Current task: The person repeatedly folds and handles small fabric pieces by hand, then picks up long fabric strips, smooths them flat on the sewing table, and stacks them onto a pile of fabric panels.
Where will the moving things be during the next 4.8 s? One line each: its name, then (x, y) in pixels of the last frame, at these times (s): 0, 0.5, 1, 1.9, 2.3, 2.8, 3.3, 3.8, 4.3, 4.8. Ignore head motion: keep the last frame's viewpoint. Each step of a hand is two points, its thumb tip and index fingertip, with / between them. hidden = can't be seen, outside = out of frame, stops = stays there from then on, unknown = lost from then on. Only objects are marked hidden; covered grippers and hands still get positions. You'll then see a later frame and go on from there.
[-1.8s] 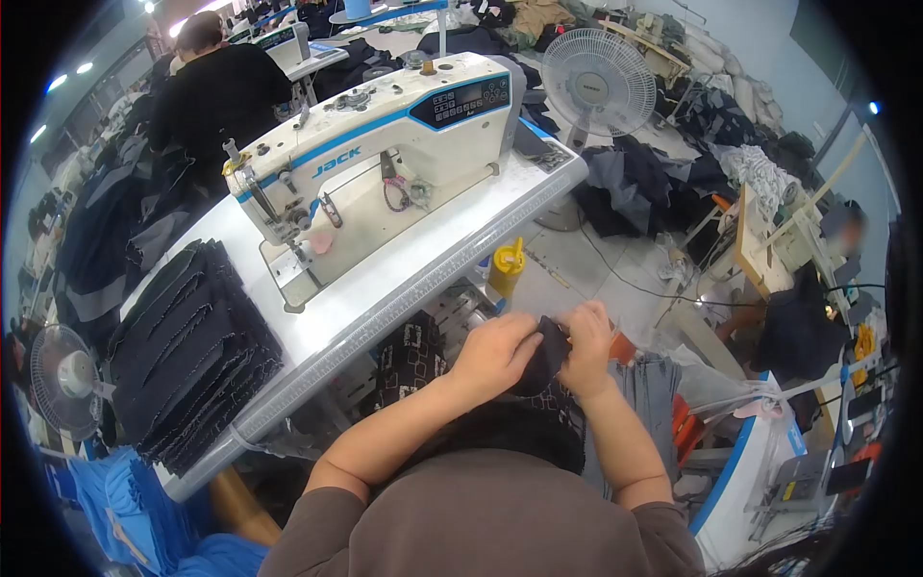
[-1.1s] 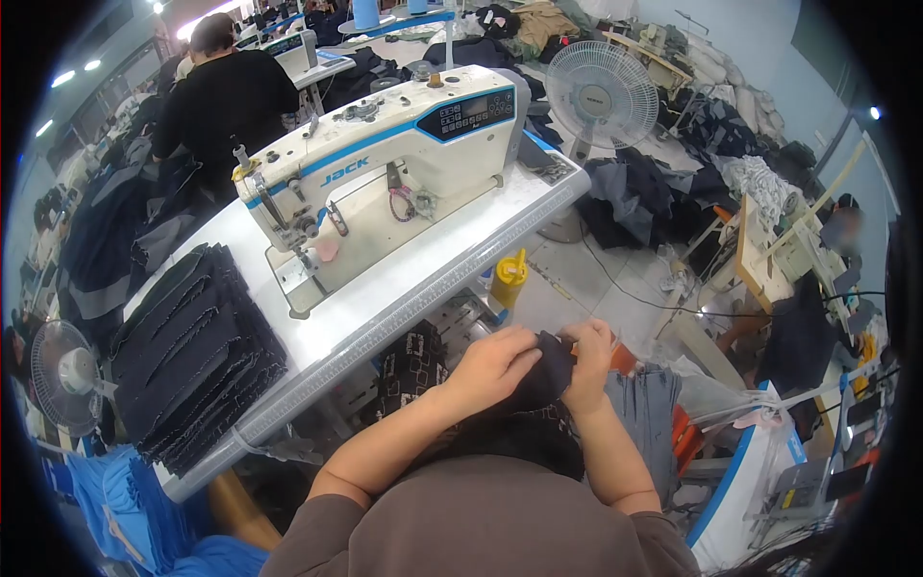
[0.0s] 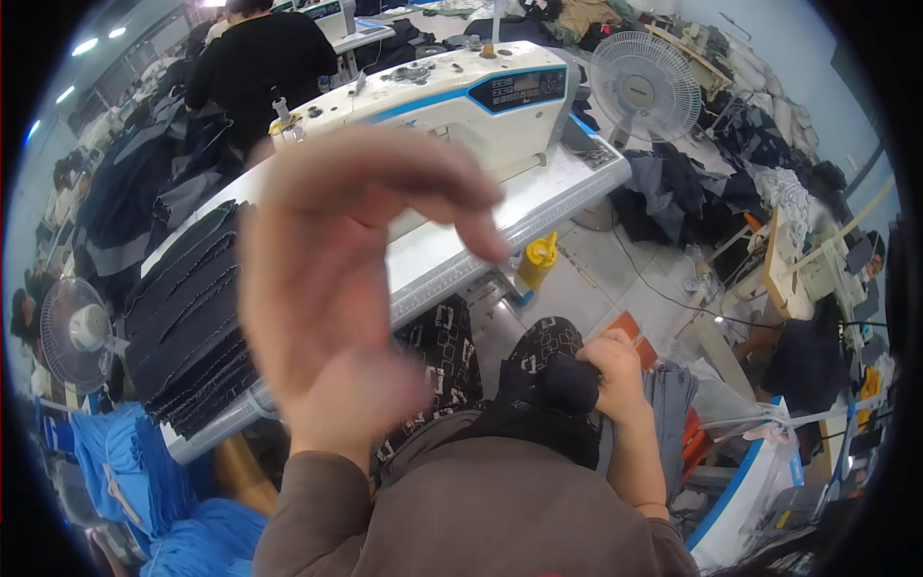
dark denim fabric strip: (568, 384) (571, 385) (579, 387) (579, 372) (565, 370) (561, 377) (550, 380) (554, 377) (524, 324) (482, 258)
left hand: (401, 383)/(428, 119) (165, 537)/(189, 115) (207, 462)/outside (578, 364)/(565, 356) (551, 337)/(554, 337) (546, 352)/(548, 344) (548, 360)/(539, 355) (545, 360)/(549, 351) (458, 234)/(490, 242) (372, 307)/(385, 287)
right hand: (569, 375)/(584, 363) (574, 372)/(590, 362) (581, 371)/(597, 364) (577, 350)/(590, 334) (573, 354)/(587, 340) (570, 356)/(571, 347) (562, 372)/(562, 357) (569, 384)/(569, 358) (545, 381)/(531, 352) (589, 216)/(586, 200)

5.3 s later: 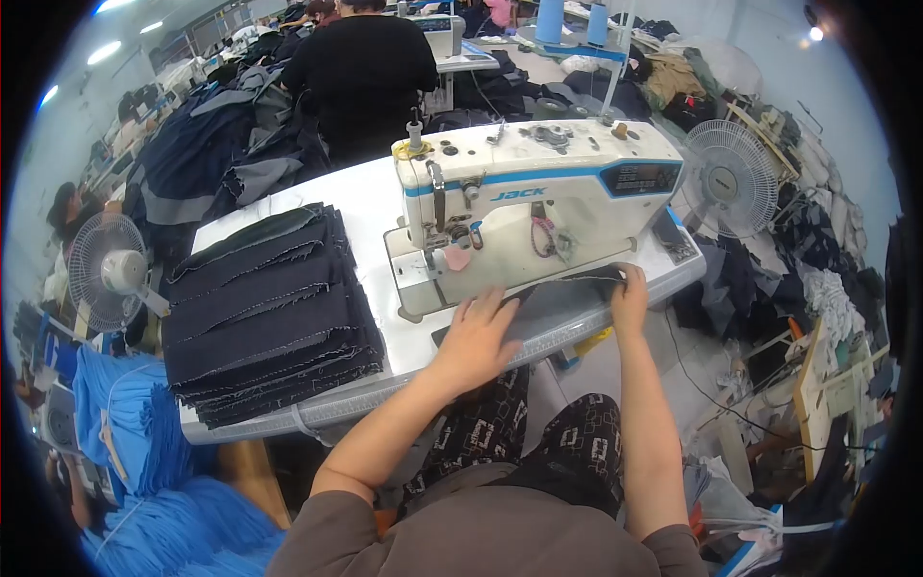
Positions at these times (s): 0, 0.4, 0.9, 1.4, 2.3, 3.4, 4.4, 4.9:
dark denim fabric strip: (537, 299) (542, 308) (538, 308) (538, 307) (549, 311) (523, 325) (388, 301) (236, 320)
left hand: (508, 341)/(507, 301) (515, 371)/(521, 316) unknown
right hand: (621, 284)/(615, 265) (630, 289)/(622, 268) (551, 314)/(566, 268) (549, 309)/(566, 280) (579, 301)/(595, 273) (579, 307)/(581, 280) (571, 283)/(558, 241) (338, 294)/(316, 269)

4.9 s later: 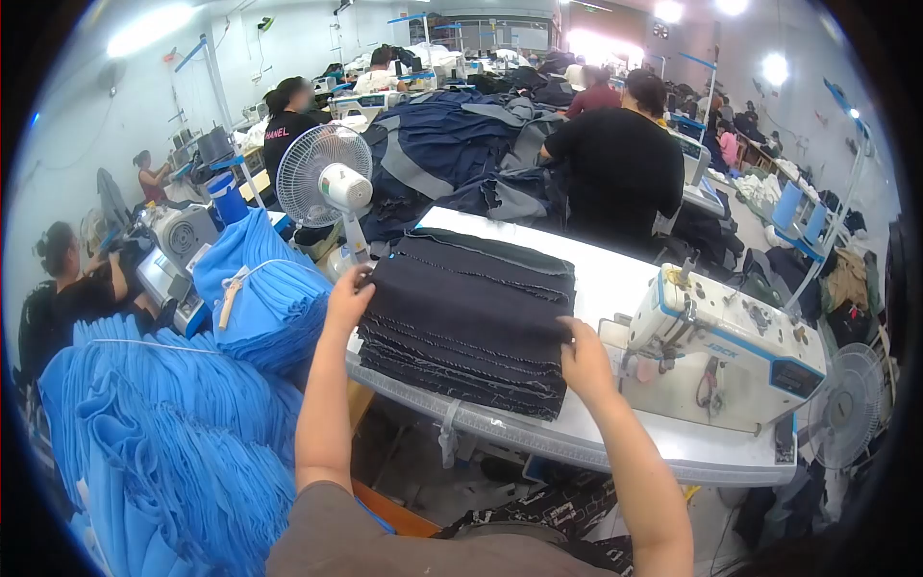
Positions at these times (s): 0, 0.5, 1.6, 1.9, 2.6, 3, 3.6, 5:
dark denim fabric strip: (464, 307) (456, 304) (460, 319) (459, 318) (489, 336) stops
dark denim fabric strip with grey reverse: hidden hidden hidden hidden hidden hidden outside (728, 573)
left hand: (370, 289)/(366, 270) (402, 288)/(395, 259) (367, 279)/(355, 279) (392, 272)/(372, 251) (424, 287)/(409, 261) (391, 248)/(396, 225) (619, 437)/(636, 437) (672, 559)/(696, 537)
right hand: (565, 346)/(563, 318) (511, 331)/(522, 285) (561, 364)/(575, 327) (541, 351)/(562, 306) (517, 351)/(532, 314) (714, 558)/(732, 537) outside outside/(719, 572)

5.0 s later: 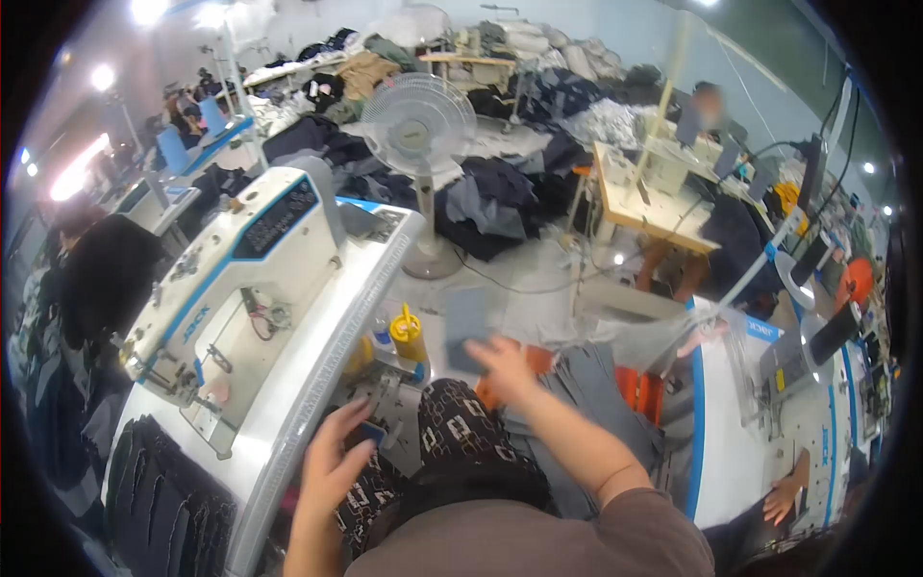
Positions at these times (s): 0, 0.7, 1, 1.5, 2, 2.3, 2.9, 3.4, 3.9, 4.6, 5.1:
dark denim fabric strip with grey reverse: (467, 329) (413, 427) (417, 415) (419, 416) (409, 414) (403, 425) (401, 445) (405, 432) (412, 416) (413, 415) (418, 429)
left hand: (367, 446)/(356, 408) (382, 437)/(383, 427) (406, 433)/(401, 401) (415, 437)/(421, 421) (408, 435)/(404, 423) (389, 422)/(399, 411) (388, 426)/(381, 420) (380, 420)/(371, 414) (404, 416)/(402, 420) (398, 400)/(393, 401) (397, 417)/(392, 414)
right hand: (471, 345)/(464, 339) (441, 418)/(417, 393) (426, 404)/(410, 389) (430, 409)/(417, 386) (410, 422)/(414, 411) (417, 433)/(408, 424) (421, 479)/(412, 473) (422, 468)/(410, 455) (406, 379)/(410, 373) (410, 397)/(411, 382) (412, 414)/(410, 397)

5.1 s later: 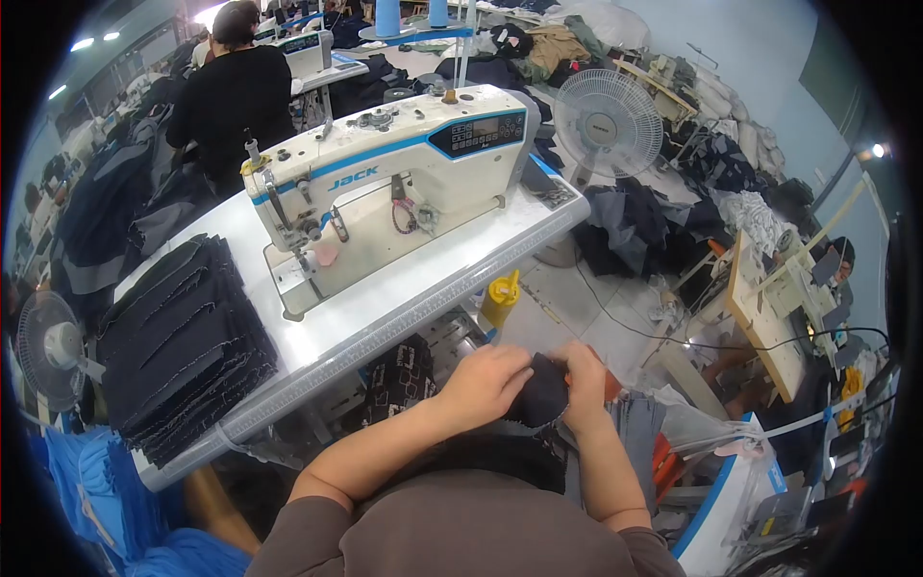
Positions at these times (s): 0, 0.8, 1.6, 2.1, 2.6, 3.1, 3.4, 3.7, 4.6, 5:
dark denim fabric strip with grey reverse: (539, 394) (538, 405) (530, 405) (513, 316) (553, 396) (520, 384) (517, 389) (535, 372) (549, 373) (548, 376)
left hand: (527, 374)/(523, 369) (524, 382)/(522, 374) (524, 383)/(530, 370) (446, 246)/(455, 224) (530, 400)/(545, 371) (507, 364)/(511, 355) (504, 360)/(508, 350) (511, 351)/(504, 338) (542, 354)/(536, 348) (547, 354)/(539, 348)
right hand: (539, 378)/(547, 362) (549, 387)/(551, 373) (542, 388)/(540, 372) (565, 405)/(551, 385) (541, 386)/(534, 374) (523, 419)/(515, 407) (520, 435)/(506, 411) (547, 397)/(545, 373) (551, 351)/(566, 340) (555, 353)/(569, 343)

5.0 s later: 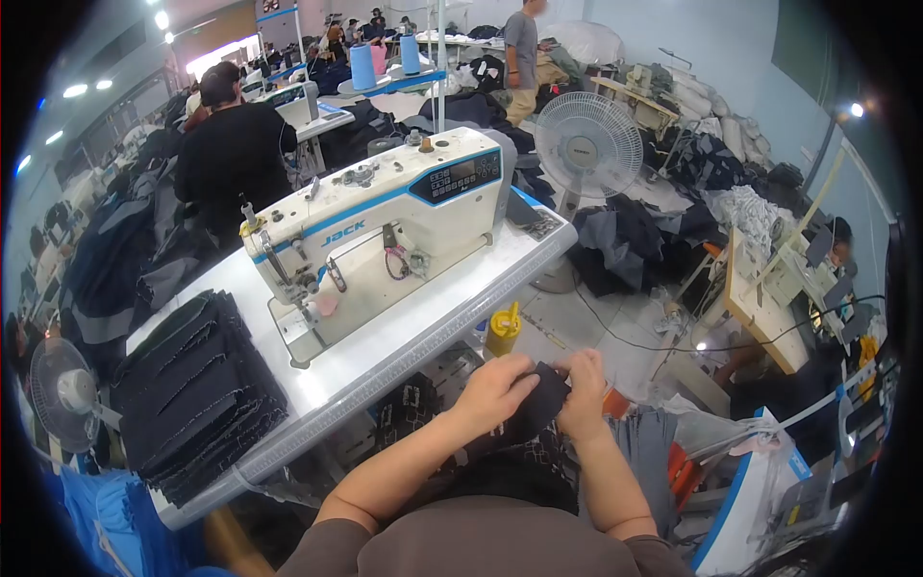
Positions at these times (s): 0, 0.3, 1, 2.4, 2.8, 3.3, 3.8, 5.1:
dark denim fabric strip with grey reverse: (539, 401) (544, 406) (541, 425) (530, 460) (523, 456) (517, 458) (533, 480) (502, 334)
left hand: (536, 381)/(529, 376) (539, 388)/(534, 382) (529, 401)/(529, 395) (502, 450)/(511, 437) (504, 444)/(511, 434) (486, 435)/(499, 426) (507, 473)/(518, 460) (487, 283)/(493, 280)
right hand: (545, 379)/(557, 368) (547, 381)/(558, 369) (554, 407)/(550, 395) (534, 449)/(542, 435) (530, 454)/(540, 439) (530, 464)/(528, 428) (528, 458)/(507, 417) (543, 393)/(517, 374)

